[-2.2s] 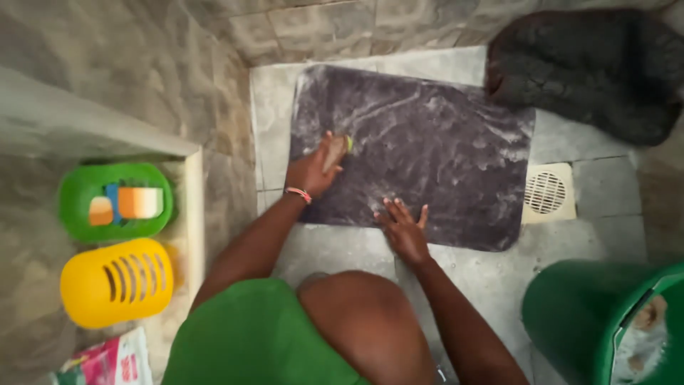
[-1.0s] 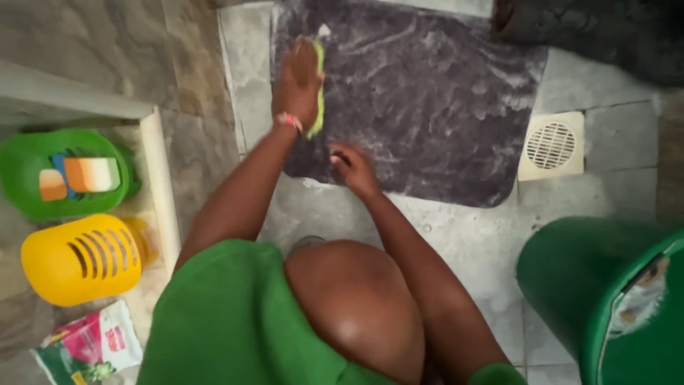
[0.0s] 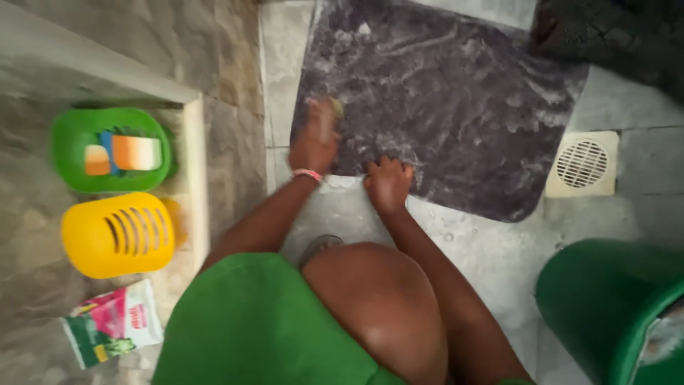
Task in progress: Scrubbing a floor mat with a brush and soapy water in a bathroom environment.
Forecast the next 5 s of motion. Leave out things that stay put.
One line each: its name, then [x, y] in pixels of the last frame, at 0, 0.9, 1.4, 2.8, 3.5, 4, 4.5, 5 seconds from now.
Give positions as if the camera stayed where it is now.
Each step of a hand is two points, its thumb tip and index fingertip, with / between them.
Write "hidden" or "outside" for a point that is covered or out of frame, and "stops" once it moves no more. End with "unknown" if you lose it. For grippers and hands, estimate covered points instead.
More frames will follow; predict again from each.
wooden scrub brush with yellow-green bristles: [324, 126] [329, 147] [321, 103] [424, 145] [405, 62] [441, 91] [452, 109] [472, 98]
purple-gray soapy floor mat: [436, 107] [445, 105] [450, 104] [444, 91] [438, 89] [438, 91] [434, 91] [440, 95]
left hand: [337, 135]/[312, 98] [332, 158]/[317, 123] [322, 110]/[301, 99] [422, 141]/[438, 113] [405, 77]/[405, 36] [446, 77]/[438, 62] [447, 98]/[465, 77] [462, 89]/[491, 70]
right hand: [371, 175]/[368, 168] [344, 168]/[342, 167] [353, 173]/[339, 166] [392, 171]/[433, 149] [397, 186]/[419, 158] [405, 183]/[423, 157] [416, 187]/[421, 161] [419, 186]/[423, 161]

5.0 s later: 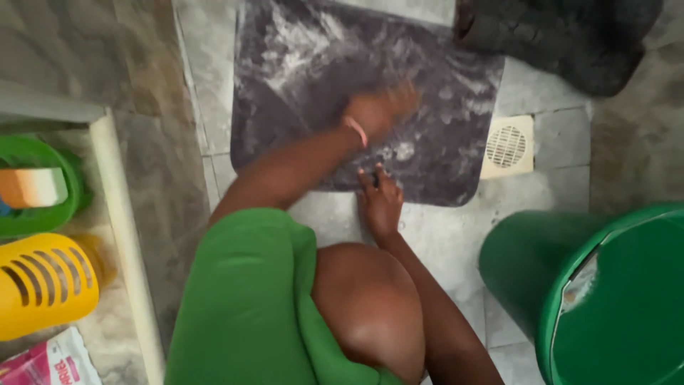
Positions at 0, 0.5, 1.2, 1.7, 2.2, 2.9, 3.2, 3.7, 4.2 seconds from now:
wooden scrub brush with yellow-green bristles: [393, 105] [328, 67] [366, 119] [323, 124] [369, 91] [492, 67] [347, 128] [336, 143] [354, 144]
purple-gray soapy floor mat: [363, 105] [360, 98] [339, 103] [356, 104] stops
left hand: [383, 97]/[405, 77] [346, 62]/[334, 23] [343, 138]/[346, 105] [285, 110]/[277, 75] [288, 114]/[281, 78] [287, 110]/[278, 74] [287, 112]/[281, 75] stops
right hand: [360, 192]/[360, 169] [360, 189]/[360, 168] [364, 109]/[358, 106] [334, 131]/[318, 111] [373, 93]/[381, 80] [468, 69]/[475, 44] [362, 119]/[363, 106] [369, 118]/[373, 115] [370, 149]/[369, 139]

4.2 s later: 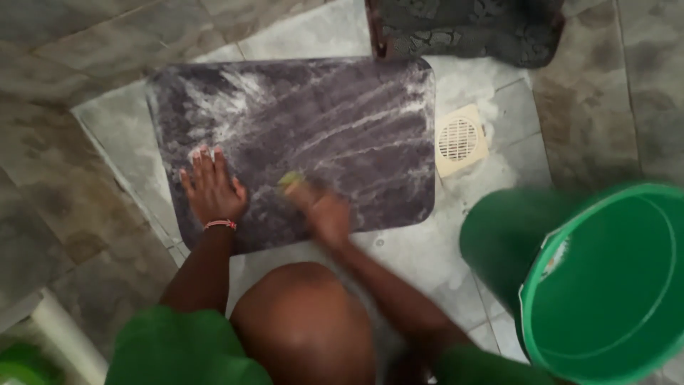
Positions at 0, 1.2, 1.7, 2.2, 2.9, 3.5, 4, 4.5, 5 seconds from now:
wooden scrub brush with yellow-green bristles: [306, 195] [271, 165] [279, 180] [288, 185] [287, 180] [343, 112] [308, 133] [291, 111] [284, 109]
left hand: [236, 179]/[216, 148] [236, 183]/[209, 156] [231, 186]/[205, 157] stops
right hand: [323, 195]/[319, 185] [284, 167]/[263, 148] [291, 170]/[271, 162] [300, 170]/[305, 170] [287, 185]/[275, 172] [337, 124]/[323, 107] [310, 152]/[288, 132] [288, 132]/[283, 109] [294, 126]/[279, 114]

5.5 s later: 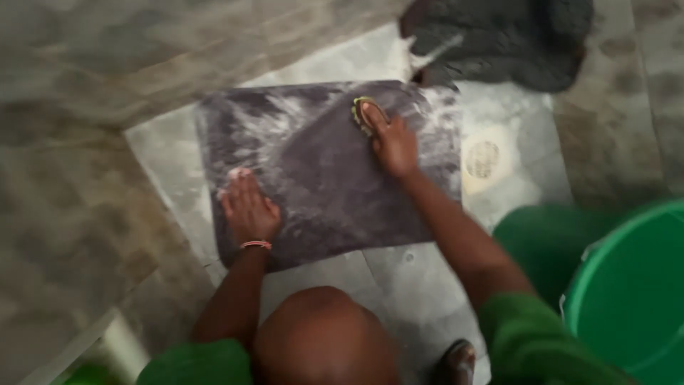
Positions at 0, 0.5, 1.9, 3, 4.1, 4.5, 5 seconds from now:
wooden scrub brush with yellow-green bristles: [374, 121] [381, 159] [422, 193] [453, 125] [468, 160] [474, 184] [429, 109]
purple-gray soapy floor mat: [333, 169] [330, 171] [347, 180] [352, 157] [354, 163] [350, 157] [357, 156]
left hand: [269, 200]/[250, 170] [265, 197]/[246, 168] [369, 157]/[363, 149] [446, 155]/[471, 146] [464, 161]/[480, 140] [481, 165]/[482, 153] [435, 118]/[445, 97]
right hand: [388, 138]/[378, 105] [394, 154]/[387, 134] [416, 188]/[443, 166] [413, 205]/[439, 190] [414, 207]/[440, 191] [411, 206]/[434, 192] [415, 204]/[443, 188]

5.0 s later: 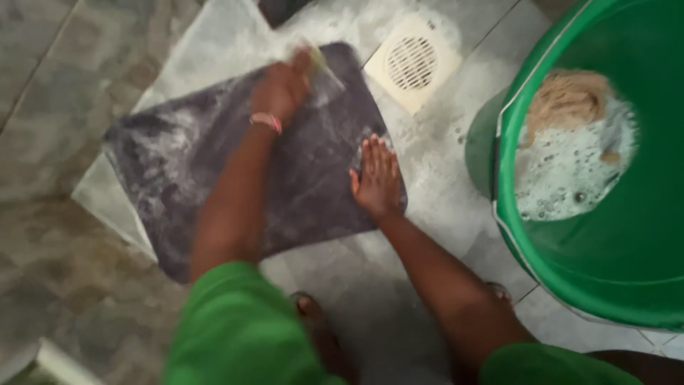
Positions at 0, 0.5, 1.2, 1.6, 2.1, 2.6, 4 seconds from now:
wooden scrub brush with yellow-green bristles: [299, 73] [298, 111] [368, 141] [356, 119] [335, 97] [316, 185] [378, 217]
left hand: [310, 78]/[310, 49] [308, 115]/[301, 78] [375, 167]/[398, 149] [375, 146]/[383, 124] [339, 71]/[327, 60] [329, 189]/[317, 153] [391, 214]/[397, 194]
right hand: [352, 172]/[368, 142] [332, 156]/[342, 126] [341, 226]/[354, 195] [344, 226]/[356, 196] [347, 224]/[359, 193] [386, 164]/[387, 168] [418, 171]/[417, 174]

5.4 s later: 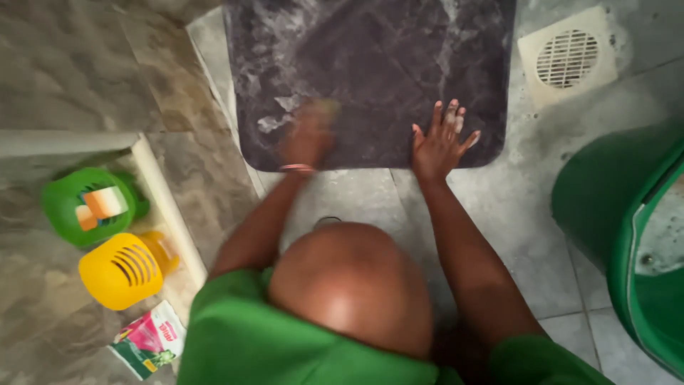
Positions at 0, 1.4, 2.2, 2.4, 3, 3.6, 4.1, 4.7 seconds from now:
wooden scrub brush with yellow-green bristles: [316, 124] [253, 82] [238, 74] [238, 80] [318, 53] [367, 23] [300, 15] [259, 81]
purple-gray soapy floor mat: [370, 62] [367, 70] [362, 60] [359, 64] [368, 79] [374, 74] [384, 75] [390, 76]
left hand: [329, 139]/[317, 110] [269, 82]/[241, 57] [251, 72]/[214, 45] [252, 82]/[219, 54] [328, 64]/[313, 31] [377, 34]/outside [304, 21]/outside [271, 76]/[236, 60]
right hand: [414, 125]/[439, 103] [366, 143]/[404, 98] [454, 71]/[511, 56] [487, 65]/[503, 71] [406, 82]/[425, 60] [365, 94]/[384, 59] [359, 83]/[386, 45] [341, 58]/[362, 7]

